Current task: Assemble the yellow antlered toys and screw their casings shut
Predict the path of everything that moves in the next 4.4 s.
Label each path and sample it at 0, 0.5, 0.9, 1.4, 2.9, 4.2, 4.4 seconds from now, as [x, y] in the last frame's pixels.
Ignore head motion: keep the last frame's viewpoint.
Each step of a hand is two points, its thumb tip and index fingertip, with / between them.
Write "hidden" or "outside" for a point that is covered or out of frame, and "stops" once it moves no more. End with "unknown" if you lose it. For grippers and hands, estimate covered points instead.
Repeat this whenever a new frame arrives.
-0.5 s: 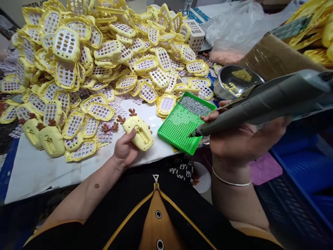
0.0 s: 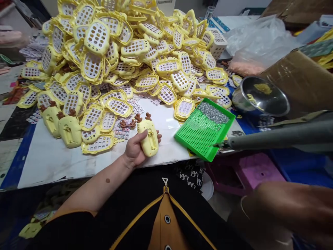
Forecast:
yellow toy back casing with brown antlers: [148, 138] [154, 143] [184, 161] [181, 163] [166, 161] [151, 141] [150, 140]
yellow toy front casing with white keypad: hidden [156, 144] [181, 164] [179, 165] [169, 158] [153, 142] [152, 142]
left hand: [149, 128]/[154, 127] [154, 136]/[153, 134] [138, 132]/[139, 131] [137, 135]/[139, 134] [158, 158]/[159, 144] [152, 152]/[156, 127] [150, 146]/[153, 127]
right hand: [322, 188]/[282, 133] [157, 153]/[155, 135] [179, 172]/[184, 153] [186, 177]/[190, 161] [170, 158]/[164, 147] [155, 154]/[148, 130] [155, 153]/[148, 129]

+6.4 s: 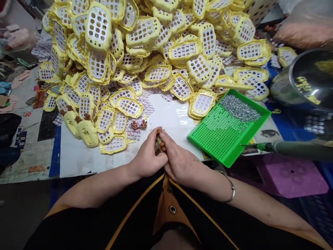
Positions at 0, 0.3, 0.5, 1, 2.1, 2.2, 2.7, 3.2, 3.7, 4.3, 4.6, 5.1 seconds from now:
yellow toy back casing with brown antlers: [159, 144] [159, 145] [161, 143] [163, 142] [160, 141] [160, 141] [155, 144] [162, 139] [165, 142] [167, 148] [168, 152] [164, 142]
yellow toy front casing with white keypad: hidden hidden [165, 144] [165, 142] [163, 142] [163, 142] [164, 141] [165, 140] [168, 143] [170, 148] [171, 152] [167, 143]
left hand: [167, 154]/[164, 128] [168, 156]/[161, 126] [166, 146]/[161, 123] [163, 148]/[159, 118] [164, 153]/[155, 119] [163, 153]/[155, 120] [165, 154]/[160, 130] [165, 148]/[157, 118] [168, 148]/[164, 120] [172, 160]/[166, 124] [169, 166]/[166, 128] [167, 147]/[159, 120]
right hand: [163, 158]/[161, 133] [163, 159]/[162, 134] [166, 154]/[160, 132] [165, 150]/[158, 128] [164, 154]/[156, 134] [163, 155]/[155, 136] [160, 162]/[154, 139] [166, 152]/[158, 137] [171, 146]/[164, 128] [174, 158]/[166, 132] [172, 163]/[167, 134] [172, 153]/[164, 139]

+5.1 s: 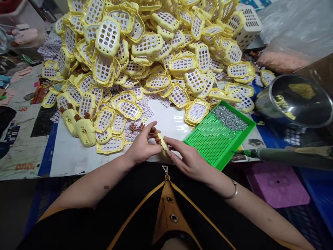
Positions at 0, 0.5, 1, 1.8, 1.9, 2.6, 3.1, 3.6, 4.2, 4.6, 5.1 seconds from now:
yellow toy back casing with brown antlers: [162, 144] [161, 142] [158, 141] [160, 140] [161, 140] [162, 147] [160, 144] [159, 144] [166, 150] [161, 149] [154, 162]
yellow toy front casing with white keypad: [164, 144] [163, 142] [163, 142] [163, 141] [163, 141] [164, 147] [163, 145] [162, 144] [168, 152] [164, 152] [155, 165]
left hand: [164, 148]/[158, 123] [165, 153]/[157, 122] [165, 150]/[158, 125] [164, 144]/[155, 123] [165, 147]/[157, 122] [166, 150]/[161, 125] [163, 156]/[161, 127] [161, 141]/[155, 119] [170, 145]/[180, 126] [174, 139]/[181, 127] [163, 158]/[163, 135]
right hand: [168, 154]/[161, 140] [164, 153]/[156, 135] [160, 156]/[157, 132] [163, 148]/[156, 132] [164, 146]/[157, 133] [165, 149]/[160, 143] [161, 158]/[159, 138] [164, 149]/[157, 132] [178, 141]/[169, 138] [174, 144]/[172, 135] [158, 158]/[162, 150]

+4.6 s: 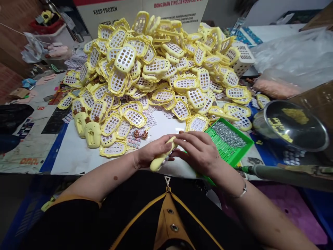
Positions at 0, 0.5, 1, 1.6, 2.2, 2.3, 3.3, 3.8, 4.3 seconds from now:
yellow toy back casing with brown antlers: [162, 155] [154, 168] [147, 174] [143, 179] [161, 167] [154, 170] [154, 163] [149, 157] [147, 153]
yellow toy front casing with white keypad: [164, 158] [155, 171] [149, 176] [145, 183] [161, 172] [154, 176] [155, 165] [151, 158] hidden
left hand: [174, 146]/[182, 137] [163, 164]/[164, 144] [152, 147]/[156, 162] [143, 155]/[154, 164] [174, 176]/[173, 147] [170, 184]/[172, 152] [153, 156]/[154, 139] [148, 166]/[152, 141] [152, 160]/[154, 141]
right hand: [174, 151]/[173, 143] [158, 164]/[162, 158] [153, 172]/[160, 163] [153, 169]/[158, 170] [171, 162]/[167, 165] [168, 164]/[163, 168] [156, 161]/[152, 150] [150, 169]/[146, 156] [148, 167]/[145, 152]

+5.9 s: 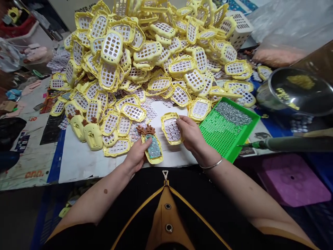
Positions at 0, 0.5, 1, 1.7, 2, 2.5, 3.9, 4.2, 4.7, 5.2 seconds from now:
yellow toy back casing with brown antlers: [152, 148] [151, 153] hidden hidden hidden hidden [139, 155] stops
yellow toy front casing with white keypad: [172, 128] [172, 132] [149, 137] [152, 145] [151, 144] [144, 141] [117, 139] [121, 144] [127, 148] [132, 152]
small yellow button strip: hidden hidden hidden hidden hidden hidden hidden hidden [145, 144] [140, 163]
left hand: [155, 138]/[154, 137] [150, 145]/[141, 128] [140, 125]/[158, 125] [137, 132]/[158, 129] [136, 132]/[156, 128] [125, 131]/[152, 125] [96, 132]/[123, 124] [99, 136]/[126, 129] [109, 142]/[133, 135] [113, 149]/[138, 139]
right hand: [175, 119]/[172, 118] [175, 123]/[172, 123] [157, 148]/[151, 134] [153, 156]/[151, 143] [152, 154]/[152, 141] [149, 176]/[145, 146] [159, 128]/[153, 128] [158, 130]/[160, 131] [151, 144]/[146, 144] [145, 176]/[142, 164]

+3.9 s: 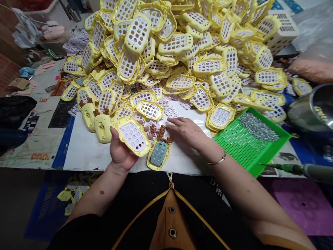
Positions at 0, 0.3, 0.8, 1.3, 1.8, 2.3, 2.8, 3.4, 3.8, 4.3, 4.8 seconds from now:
yellow toy back casing with brown antlers: [159, 153] [159, 153] [159, 153] [159, 153] [159, 153] [159, 153] [159, 153] [159, 153] [159, 153] [159, 153] [171, 162]
yellow toy front casing with white keypad: [132, 135] [136, 141] [142, 146] [147, 152] [149, 153] [172, 167] [174, 163] [190, 161] [189, 159] [204, 147] [195, 139]
small yellow button strip: hidden hidden [161, 145] [153, 165] [158, 166] [173, 181] [173, 178] [190, 176] [188, 174] [199, 160] [188, 149]
left hand: [111, 124]/[140, 120] [114, 128]/[143, 125] [125, 137]/[149, 133] [130, 147]/[154, 138] [130, 145]/[156, 137] [164, 149]/[168, 138] [176, 150]/[174, 143] [195, 148]/[187, 137] [200, 156]/[186, 139] [162, 144]/[156, 136] [165, 154]/[154, 140]
right hand: [174, 129]/[167, 128] [172, 131]/[174, 133] [168, 146]/[162, 145] [158, 180]/[156, 166] [164, 183]/[159, 168] [189, 170]/[168, 154] [196, 162]/[172, 153] [207, 171]/[174, 152] [206, 171]/[172, 152] [221, 158]/[189, 142] [199, 146]/[188, 136]

